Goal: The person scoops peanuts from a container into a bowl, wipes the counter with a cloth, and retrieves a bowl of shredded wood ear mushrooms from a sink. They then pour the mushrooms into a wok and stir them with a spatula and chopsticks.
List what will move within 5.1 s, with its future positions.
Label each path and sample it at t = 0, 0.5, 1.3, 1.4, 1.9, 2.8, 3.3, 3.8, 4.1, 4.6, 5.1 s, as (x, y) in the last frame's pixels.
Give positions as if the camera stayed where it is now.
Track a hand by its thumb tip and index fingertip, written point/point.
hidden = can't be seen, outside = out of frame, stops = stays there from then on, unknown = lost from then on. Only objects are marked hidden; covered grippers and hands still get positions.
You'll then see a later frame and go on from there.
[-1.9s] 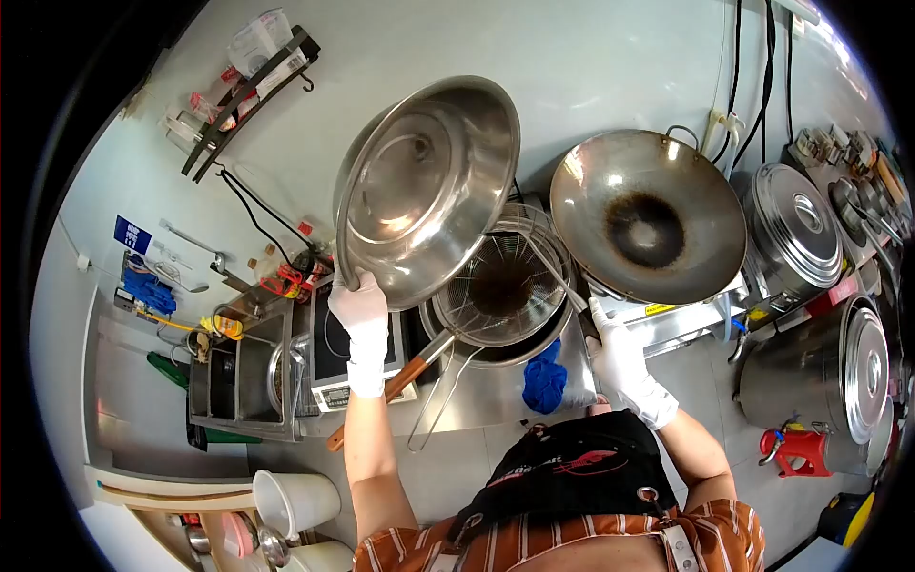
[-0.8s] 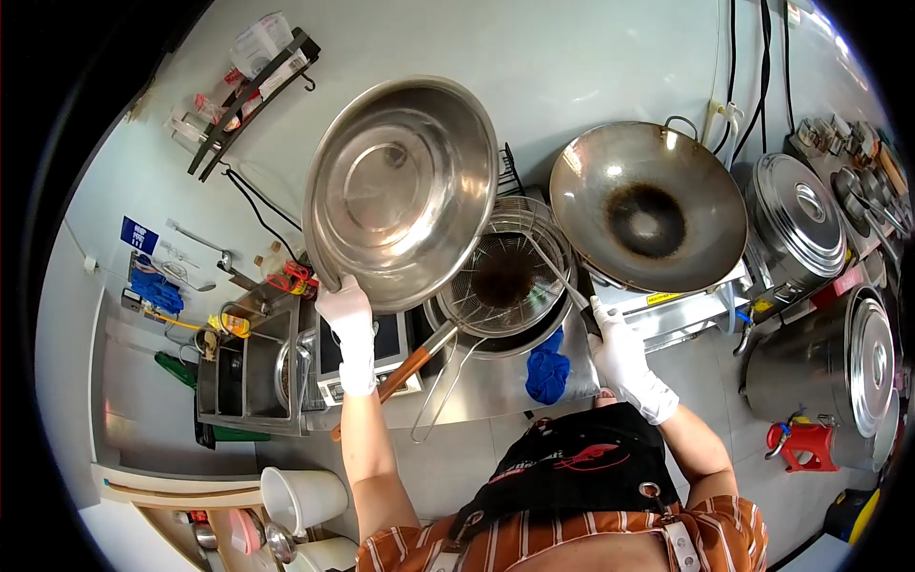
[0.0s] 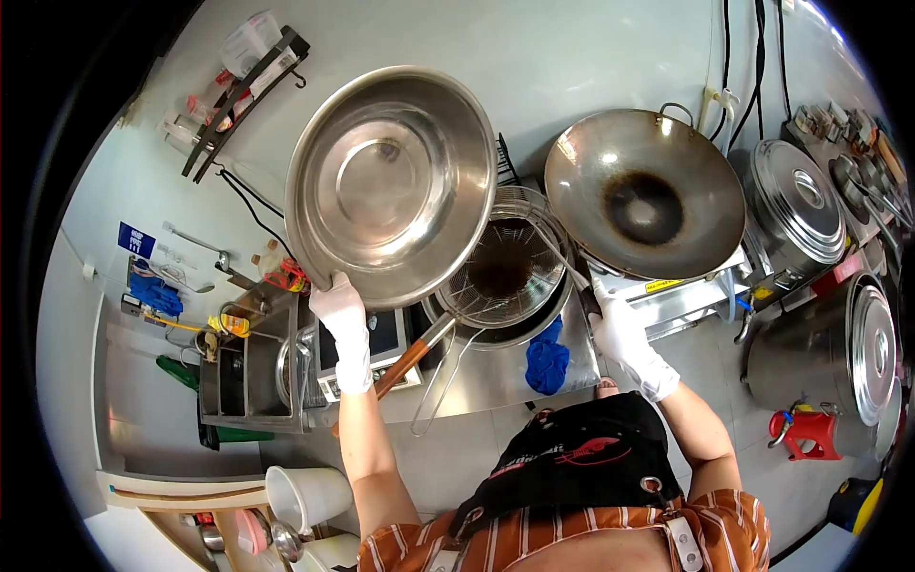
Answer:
large steel basin: (390, 186) (382, 192) (363, 256) (365, 256) (324, 327) outside outside outside outside outside outside
metal wok spatula: (560, 257) (539, 289) (550, 283) (547, 283) (523, 281) (539, 318) (508, 362) hidden hidden hidden hidden
left hand: (333, 269)/(335, 266) (335, 275)/(333, 267) (342, 340)/(345, 343) (340, 347)/(351, 346) (311, 407)/(306, 411) outside outside outside outside outside outside
right hand: (595, 318)/(599, 280) (578, 343)/(579, 305) (597, 343)/(596, 307) (590, 337)/(590, 302) (562, 321)/(559, 287) (568, 349)/(553, 330) (518, 372)/(505, 344) outside outside outside outside

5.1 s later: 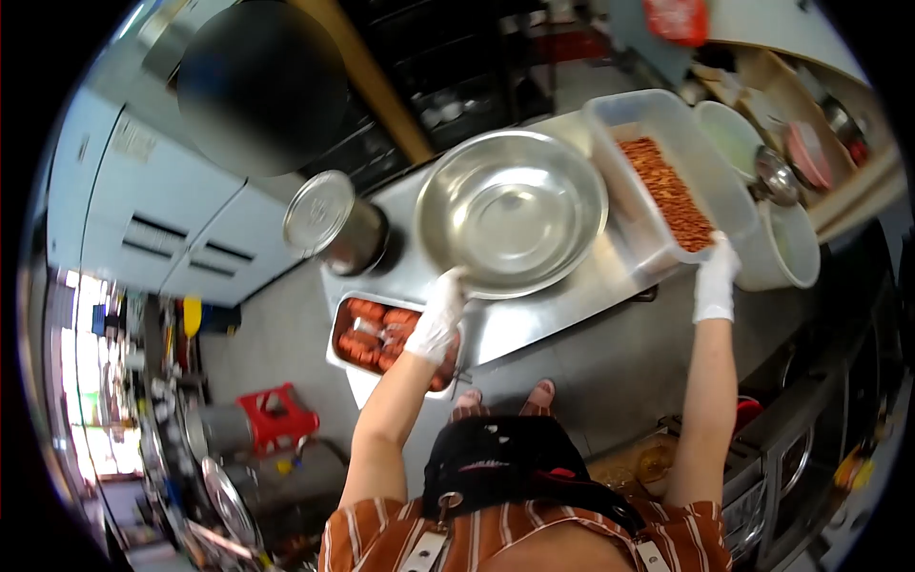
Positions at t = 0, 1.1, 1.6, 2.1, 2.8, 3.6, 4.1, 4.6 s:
long black chopsticks: (400, 343) (400, 343) (405, 340) (461, 325) (616, 400) (622, 237) (669, 209) (637, 196)
small steel ladle: hidden hidden hidden hidden (754, 519) (754, 519) (755, 508) (808, 477)
left hand: (464, 268)/(468, 267) (368, 377)/(382, 386) (380, 373)/(391, 378) (391, 378)/(403, 375) (430, 369)/(440, 379) (694, 300)/(685, 321) (750, 226)/(738, 220) (723, 134)/(733, 157)
right hand: (713, 231)/(714, 228) (400, 363)/(402, 330) (414, 357)/(418, 354) (466, 372)/(474, 366) (583, 469)/(590, 455) (775, 452)/(770, 456) (756, 495)/(752, 494) (798, 465)/(800, 463)

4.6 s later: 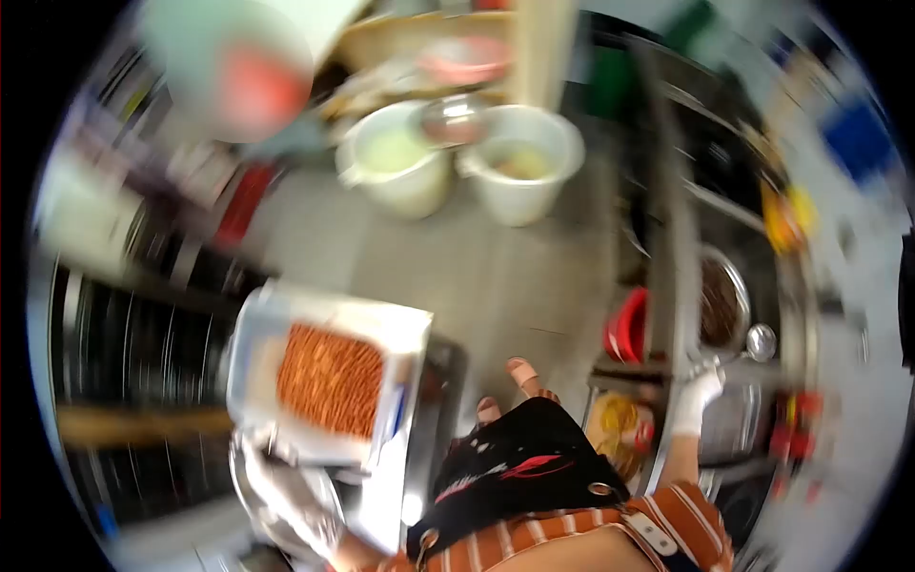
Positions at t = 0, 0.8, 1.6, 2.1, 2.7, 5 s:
clear plastic tub of peanuts: (322, 378) (312, 379) (310, 384) (309, 388) (309, 388) (397, 365)
long black chopsticks: (303, 475) (279, 455) (281, 453) (280, 451) (282, 449) hidden
small steel ladle: (736, 355) (330, 417) (320, 400) (278, 392) (292, 399) hidden
left hand: (247, 435)/(269, 442) (321, 461)/(316, 457) stops
right hand: (711, 363)/(713, 356) (366, 396)/(353, 398) (344, 378)/(352, 370) (309, 375)/(309, 371) (325, 383)/(324, 375) unknown

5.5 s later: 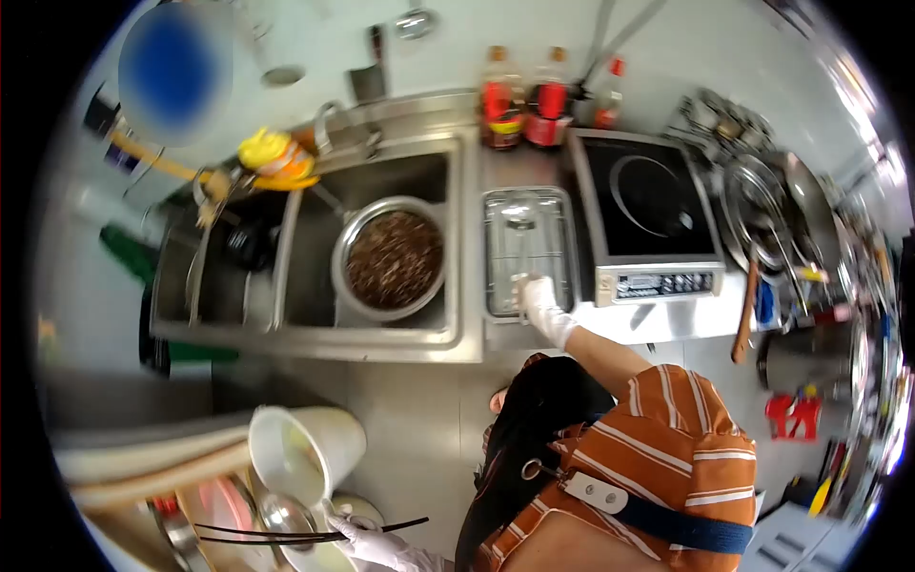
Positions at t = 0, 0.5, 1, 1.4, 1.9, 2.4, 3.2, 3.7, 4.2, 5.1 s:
metal wok spatula: (783, 257) (783, 257) (783, 257) (782, 252) (824, 243) (811, 239) (844, 248) (830, 231) (831, 242) (825, 187)
long black chopsticks: (303, 535) (354, 439) (586, 328) (704, 268) (698, 262) (701, 275) (819, 260) (812, 227) (797, 225) (836, 279)
left hand: (330, 516)/(326, 504) (384, 438)/(385, 423) (604, 330)/(608, 322) (712, 292)/(709, 289) (708, 280)/(704, 281) (706, 268)/(700, 264) (816, 261)/(801, 258) (806, 230)/(792, 227) (791, 228)/(775, 223) (824, 278)/(814, 272)
right hand: (520, 277)/(514, 280) (638, 323)/(637, 310) (812, 322)/(822, 315) (796, 292)/(802, 278) (829, 283)/(833, 273) (821, 277)/(819, 284) (853, 242)/(855, 244) (840, 242)/(839, 241) (842, 251)/(841, 252) (847, 219)/(844, 203)

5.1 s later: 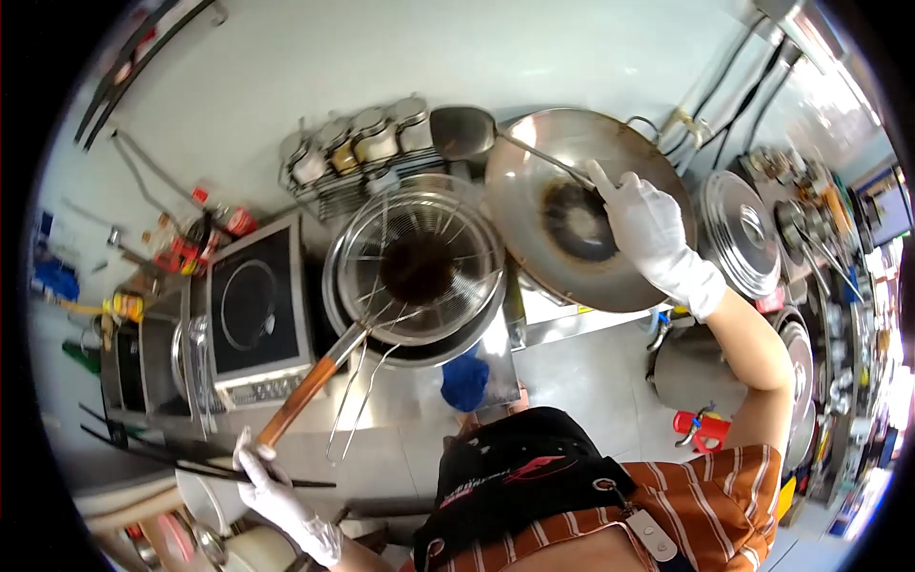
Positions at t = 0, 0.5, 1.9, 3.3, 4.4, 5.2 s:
metal wok spatula: (536, 153) (452, 271) (640, 245) (656, 249) (627, 198) (595, 176)
long black chopsticks: (200, 463) (214, 507) (247, 431) (248, 424) (248, 430) (256, 433)
left hand: (241, 449)/(246, 432) (249, 491)/(253, 470) (291, 416)/(297, 401) (287, 413)/(291, 398) (292, 420)/(299, 407) (307, 423)/(312, 410)
right hand: (623, 202)/(598, 166) (544, 287)/(503, 258) (673, 237)/(690, 242) (691, 229)/(696, 228) (663, 220)/(663, 214) (634, 209)/(629, 190)

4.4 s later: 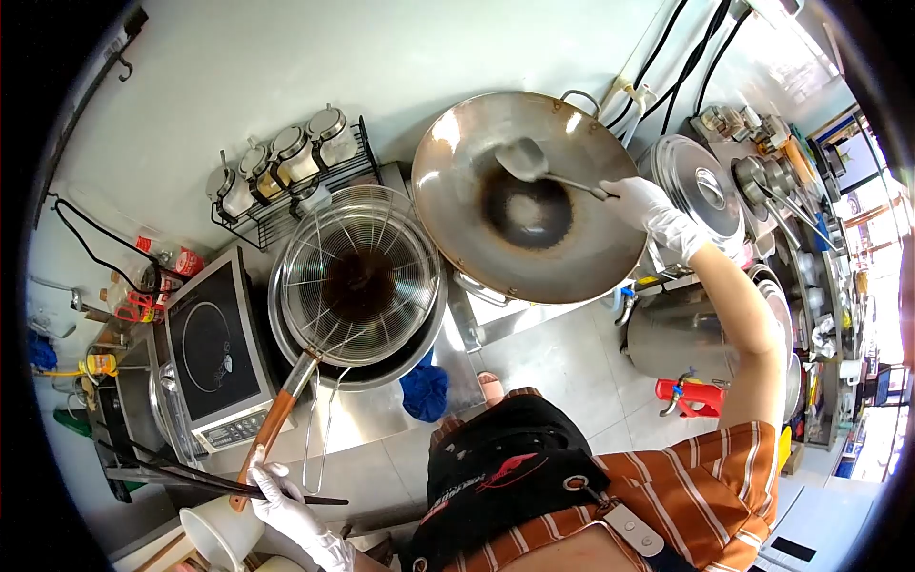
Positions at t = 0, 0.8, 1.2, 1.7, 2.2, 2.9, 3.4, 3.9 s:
metal wok spatula: (565, 180) (528, 161) (600, 221) (523, 178) (383, 217) (379, 269) (564, 215) (517, 200)
long black chopsticks: (217, 482) (223, 486) (227, 480) (222, 489) (228, 513) (213, 523) (232, 487) (228, 465)
left hand: (253, 467)/(259, 452) (266, 468)/(270, 453) (268, 466)/(273, 451) (265, 476)/(270, 463) (263, 501)/(267, 485) (255, 512)/(260, 495) (266, 472)/(271, 452) (265, 453)/(271, 435)
right hand: (607, 198)/(607, 191) (575, 190)/(567, 170) (652, 213)/(636, 206) (581, 183)/(565, 173) (483, 194)/(434, 177) (474, 270)/(432, 252) (630, 217)/(615, 212) (572, 204)/(587, 209)

